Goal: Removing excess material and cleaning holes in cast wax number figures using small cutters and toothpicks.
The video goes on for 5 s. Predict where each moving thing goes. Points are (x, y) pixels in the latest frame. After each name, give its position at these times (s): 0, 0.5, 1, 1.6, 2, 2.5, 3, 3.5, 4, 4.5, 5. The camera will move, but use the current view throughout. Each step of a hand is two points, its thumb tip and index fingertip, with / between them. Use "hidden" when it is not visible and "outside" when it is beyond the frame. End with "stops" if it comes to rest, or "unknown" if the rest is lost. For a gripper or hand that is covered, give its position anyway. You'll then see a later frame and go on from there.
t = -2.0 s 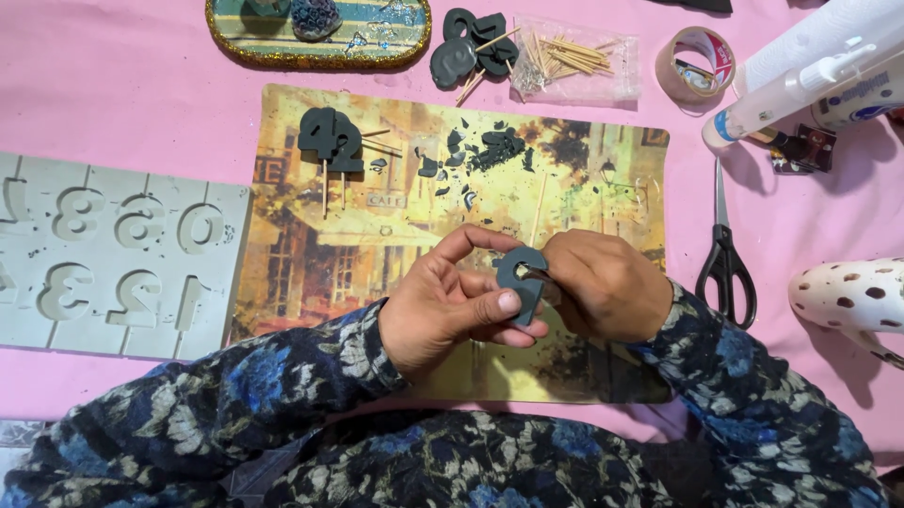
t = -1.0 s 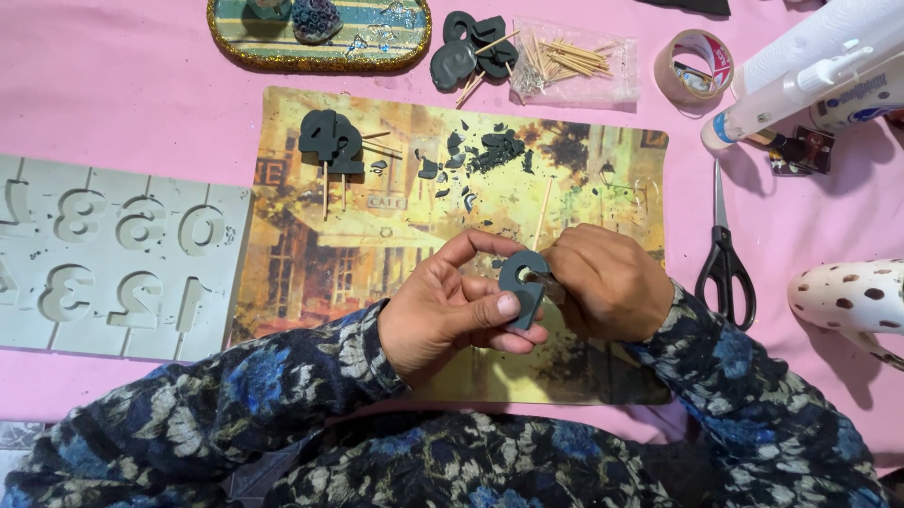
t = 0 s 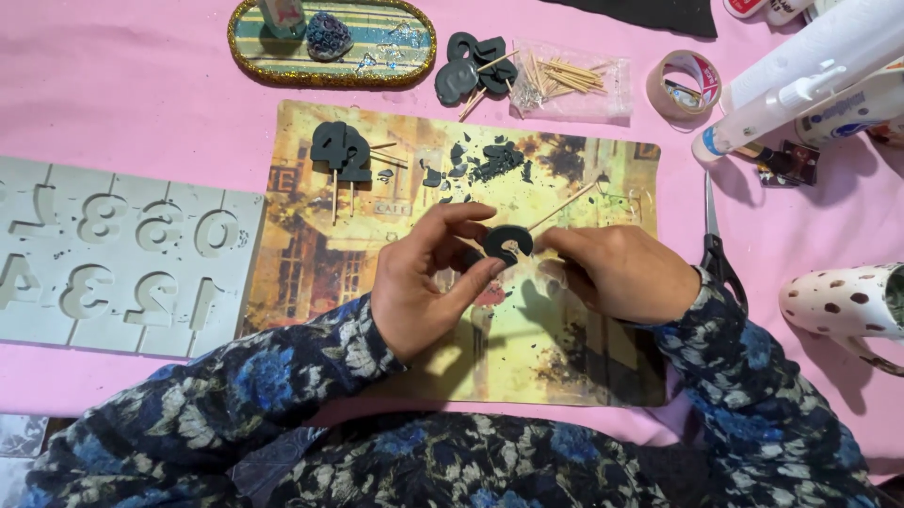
black wax number 5 on a toothpick: (504, 246) (486, 251) (494, 247) (489, 284) (510, 298) (512, 310) (512, 318) (509, 314) (506, 309) (452, 231) (368, 155)
red and black utility knife: (568, 267) (592, 256) (588, 268) (598, 256) (571, 316) (563, 307) (557, 309) (554, 307) (549, 310) (559, 258) (554, 255)
left hand: (502, 261)/(490, 205) (490, 248)/(472, 195) (408, 191)/(501, 225) (492, 251)/(489, 225) (498, 273)/(510, 259) (506, 284)/(514, 271) (510, 295)/(519, 286) (508, 291)/(517, 281) (504, 286)/(512, 277) (459, 219)/(456, 184) (369, 171)/(383, 131)
right hand: (555, 264)/(545, 246) (545, 259)/(538, 256) (542, 251)/(538, 257) (557, 257)/(553, 233) (571, 293)/(564, 320) (512, 328)/(547, 324) (513, 340)/(547, 320) (511, 327)/(544, 318) (508, 320)/(535, 314) (546, 272)/(565, 257) (551, 269)/(546, 242)

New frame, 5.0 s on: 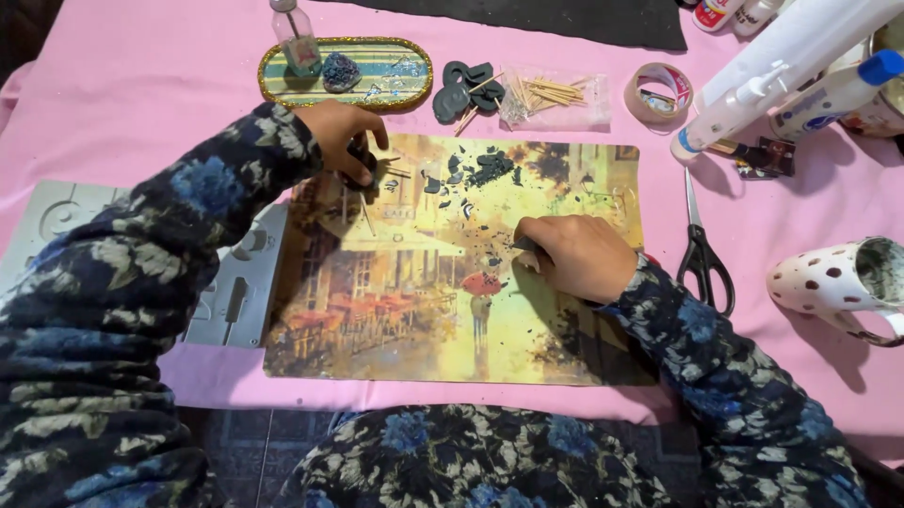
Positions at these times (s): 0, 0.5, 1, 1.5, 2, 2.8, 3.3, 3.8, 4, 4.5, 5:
black wax number 5 on a toothpick: (362, 158) (351, 160) (340, 163) stops
black wax number 6 on a toothpick: (451, 103) (493, 92) (469, 52) (514, 200) (499, 215) (471, 250) (472, 255) (469, 265) (468, 270) (464, 269) (475, 251)
red and black utility knife: (531, 246) (539, 253) (557, 231) (589, 253) (582, 246) (542, 261) (535, 257) (518, 272) (510, 274) (507, 245) (532, 233)
left hand: (368, 180)/(381, 147) (492, 98)/(474, 85) (486, 39)/(479, 45) (467, 190)/(465, 191) (484, 229)/(484, 209) (478, 234)/(480, 242) (464, 232)/(472, 219) (479, 249)/(480, 250) (479, 269)/(470, 260) (482, 242)/(469, 244) (461, 227)/(454, 219)
right hand: (529, 259)/(523, 235) (523, 255)/(528, 242) (554, 237)/(527, 215) (535, 210)/(532, 193) (528, 214)/(519, 193) (488, 272)/(494, 272) (497, 273)/(491, 262) (498, 276)/(497, 266) (504, 279)/(505, 270) (494, 270)/(502, 264) (499, 256)/(504, 247)

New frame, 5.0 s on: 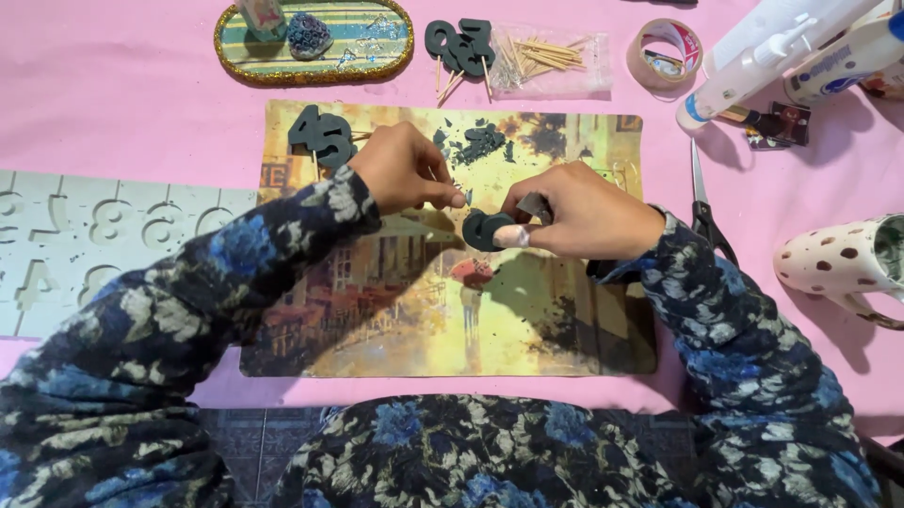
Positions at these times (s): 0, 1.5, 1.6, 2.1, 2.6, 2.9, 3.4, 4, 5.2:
black wax number 6 on a toothpick: (486, 230) (470, 242) (473, 244) (476, 250) (475, 249) (473, 245) (462, 224) (477, 241) (477, 242)
red and black utility knife: (540, 209) (543, 270) (548, 266) (539, 267) (536, 269) (528, 270) (520, 209) (515, 219) (513, 220)
left hand: (462, 204)/(454, 195) (475, 228)/(490, 215) (473, 230)/(489, 209) (474, 241)/(485, 220) (473, 240)/(485, 219) (469, 234)/(482, 217) (456, 213)/(459, 187) (476, 245)/(472, 212) (477, 246)/(473, 213)
right hand: (505, 234)/(509, 224) (511, 204)/(503, 239) (511, 210)/(503, 241) (507, 215)/(504, 255) (505, 220)/(504, 262) (496, 229)/(501, 275) (523, 212)/(516, 223) (517, 224)/(505, 222) (515, 228)/(506, 228)

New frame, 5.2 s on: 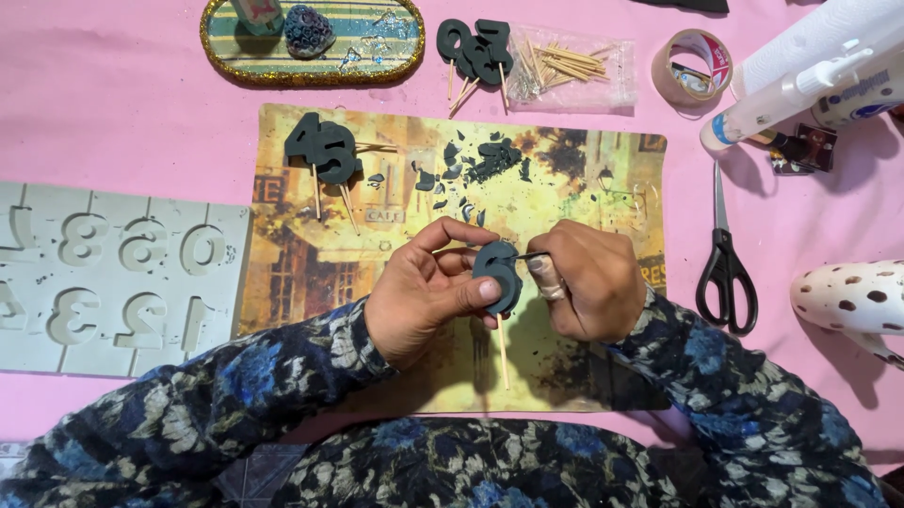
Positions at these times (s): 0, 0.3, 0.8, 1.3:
right hand: (542, 269)/(528, 261) (544, 274)/(532, 258) (537, 281)/(527, 262) (520, 278)/(528, 265)

